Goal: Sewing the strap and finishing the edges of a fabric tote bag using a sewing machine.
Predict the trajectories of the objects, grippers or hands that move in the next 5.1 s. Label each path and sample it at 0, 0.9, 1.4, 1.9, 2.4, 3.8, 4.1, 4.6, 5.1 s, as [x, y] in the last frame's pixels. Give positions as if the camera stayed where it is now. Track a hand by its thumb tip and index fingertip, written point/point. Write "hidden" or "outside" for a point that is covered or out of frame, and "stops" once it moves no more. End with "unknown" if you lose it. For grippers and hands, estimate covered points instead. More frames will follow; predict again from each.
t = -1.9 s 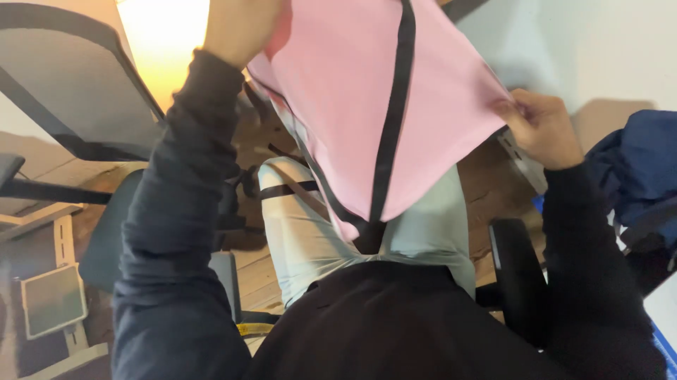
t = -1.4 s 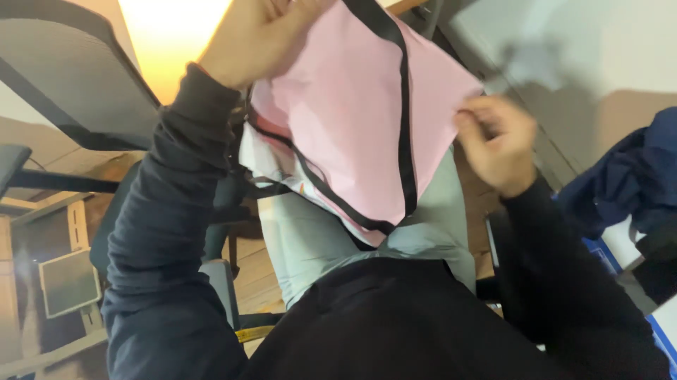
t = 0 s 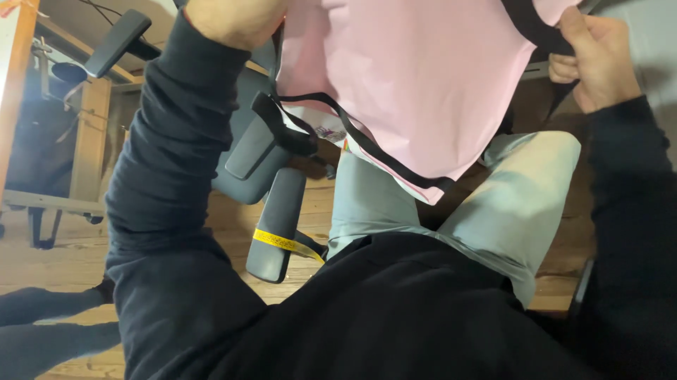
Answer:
pink and white tote bag with black strap: [402, 84] [439, 104] [469, 120] [486, 127] [489, 123] [482, 126] [502, 133] [500, 144] [498, 150]
left hand: outside [251, 56]/[265, 50] [286, 61]/[297, 58] [271, 67]/[285, 64] [283, 72]/[298, 64] [317, 19]/[328, 38] [332, 19]/[350, 26] [331, 52]/[337, 62] [318, 69]/[323, 64]
right hand: [570, 17]/[566, 50] outside/[662, 91] outside outside outside outside outside outside outside

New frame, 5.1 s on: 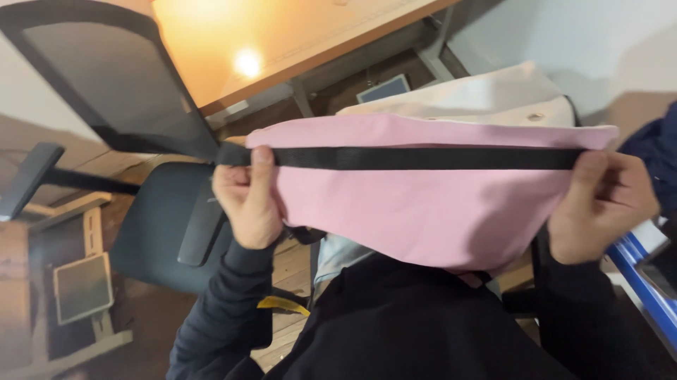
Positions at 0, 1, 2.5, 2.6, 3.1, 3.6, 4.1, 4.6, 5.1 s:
pink and white tote bag with black strap: [423, 177] [429, 190] [424, 231] [424, 230] [419, 228] [414, 235] [420, 233] [413, 223] [338, 180]
left hand: [261, 151]/[264, 146] [401, 193]/[427, 148] [478, 194]/[484, 175] [472, 190]/[479, 174] [446, 184]/[450, 170] [431, 192]/[431, 179] [425, 201]/[417, 183] [415, 193]/[424, 179] [351, 95]/[349, 80]
right hand: [595, 151]/[589, 168] [531, 157]/[527, 160] [478, 186]/[490, 177] [478, 199]/[498, 165] [451, 188]/[452, 181] [434, 200]/[433, 187] [450, 200]/[463, 188] [447, 192]/[450, 188] [382, 138]/[379, 132]

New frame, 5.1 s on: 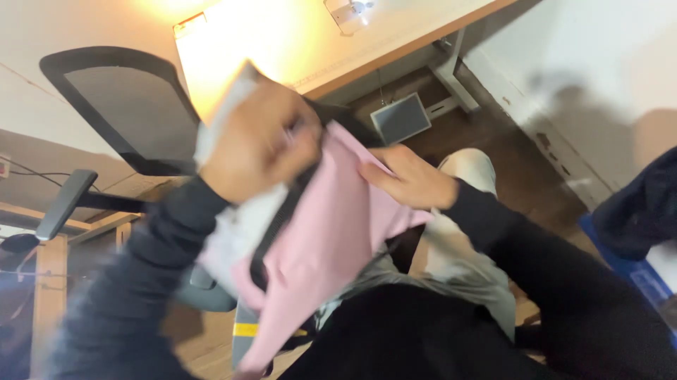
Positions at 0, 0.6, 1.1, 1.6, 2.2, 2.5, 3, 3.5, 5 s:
pink and white tote bag with black strap: [312, 211] [291, 154] [303, 170] [305, 170] [302, 177] [300, 178] [305, 171] [310, 187] [308, 187]
left hand: [310, 137]/[307, 125] [331, 65]/[328, 63] [342, 77]/[339, 74] [339, 85]/[331, 84] [335, 89]/[325, 90] [331, 91]/[319, 90] [332, 84]/[322, 84] [332, 90]/[321, 89] [334, 94]/[325, 92]
right hand: [358, 167]/[359, 159] [348, 102]/[336, 120] [364, 99]/[377, 90] [344, 113]/[346, 87] [343, 117]/[349, 98] [344, 112]/[342, 96] [343, 115]/[337, 89] [348, 124]/[339, 100] [366, 88]/[382, 74]

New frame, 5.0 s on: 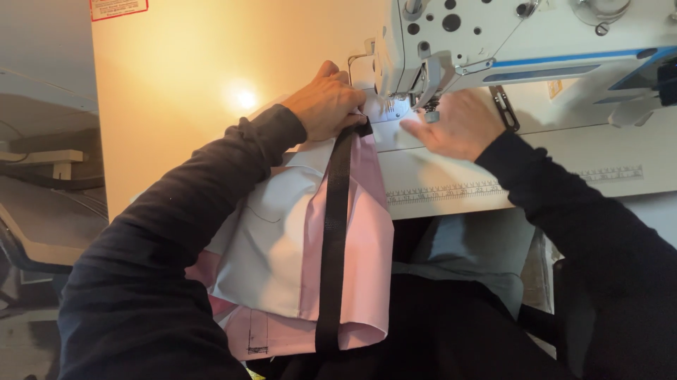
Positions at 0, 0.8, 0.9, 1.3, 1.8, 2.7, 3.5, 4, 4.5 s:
pink and white tote bag with black strap: [301, 243] [306, 238] [308, 236] [301, 229] [302, 225] [299, 215] [303, 207] [311, 210] [302, 202]
left hand: [362, 121]/[350, 112] [366, 114]/[346, 107] [364, 115]/[342, 113] [355, 102]/[363, 87] [353, 100]/[357, 89] [360, 98]/[360, 90] [362, 98]/[370, 84] [356, 92]/[357, 80] [367, 181]/[386, 130]
right hand: [407, 126]/[432, 107] [372, 178]/[375, 131] [372, 179]/[376, 130] [377, 175]/[377, 124] [374, 174]/[379, 120] [380, 163]/[386, 116] [387, 162]/[388, 121] [384, 168]/[390, 128] [378, 169]/[382, 129]

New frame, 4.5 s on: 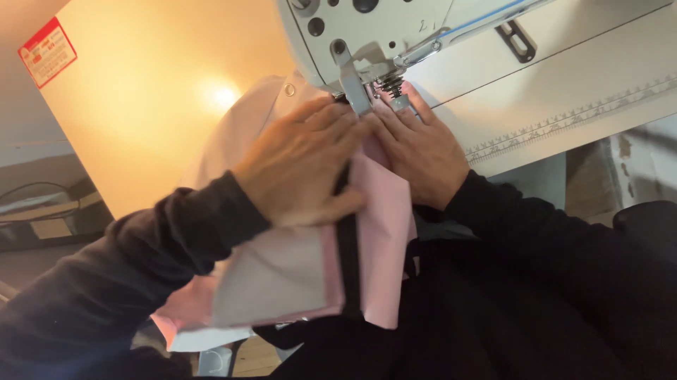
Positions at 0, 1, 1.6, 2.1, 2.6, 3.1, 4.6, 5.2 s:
pink and white tote bag with black strap: [296, 222] [287, 222] [285, 214] [284, 205] [276, 213] [271, 215] [275, 208] [279, 206]
left hand: [358, 187]/[365, 121] [344, 160]/[325, 128] [334, 116]/[331, 103] [354, 136]/[328, 90] [349, 171]/[329, 92] [349, 174]/[327, 91] [352, 171]/[334, 89] [348, 166]/[338, 89]
right hand: [373, 157]/[365, 111] [372, 173]/[359, 113] [361, 178]/[359, 115] [374, 188]/[356, 126] [470, 109]/[485, 59] [579, 86]/[625, 24] [610, 79]/[635, 22] [620, 76]/[664, 26]

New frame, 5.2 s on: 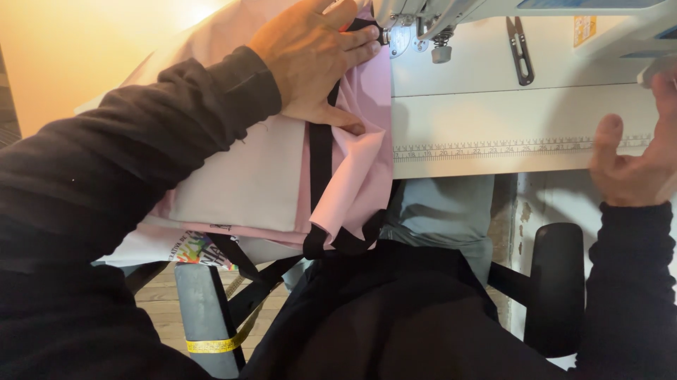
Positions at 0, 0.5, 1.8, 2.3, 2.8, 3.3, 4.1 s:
right hand: [610, 117]/[658, 86] [602, 121]/[620, 91] [606, 129]/[625, 96] [613, 125]/[624, 83] [598, 138]/[643, 93] [608, 134]/[620, 90] [597, 133]/[642, 94]

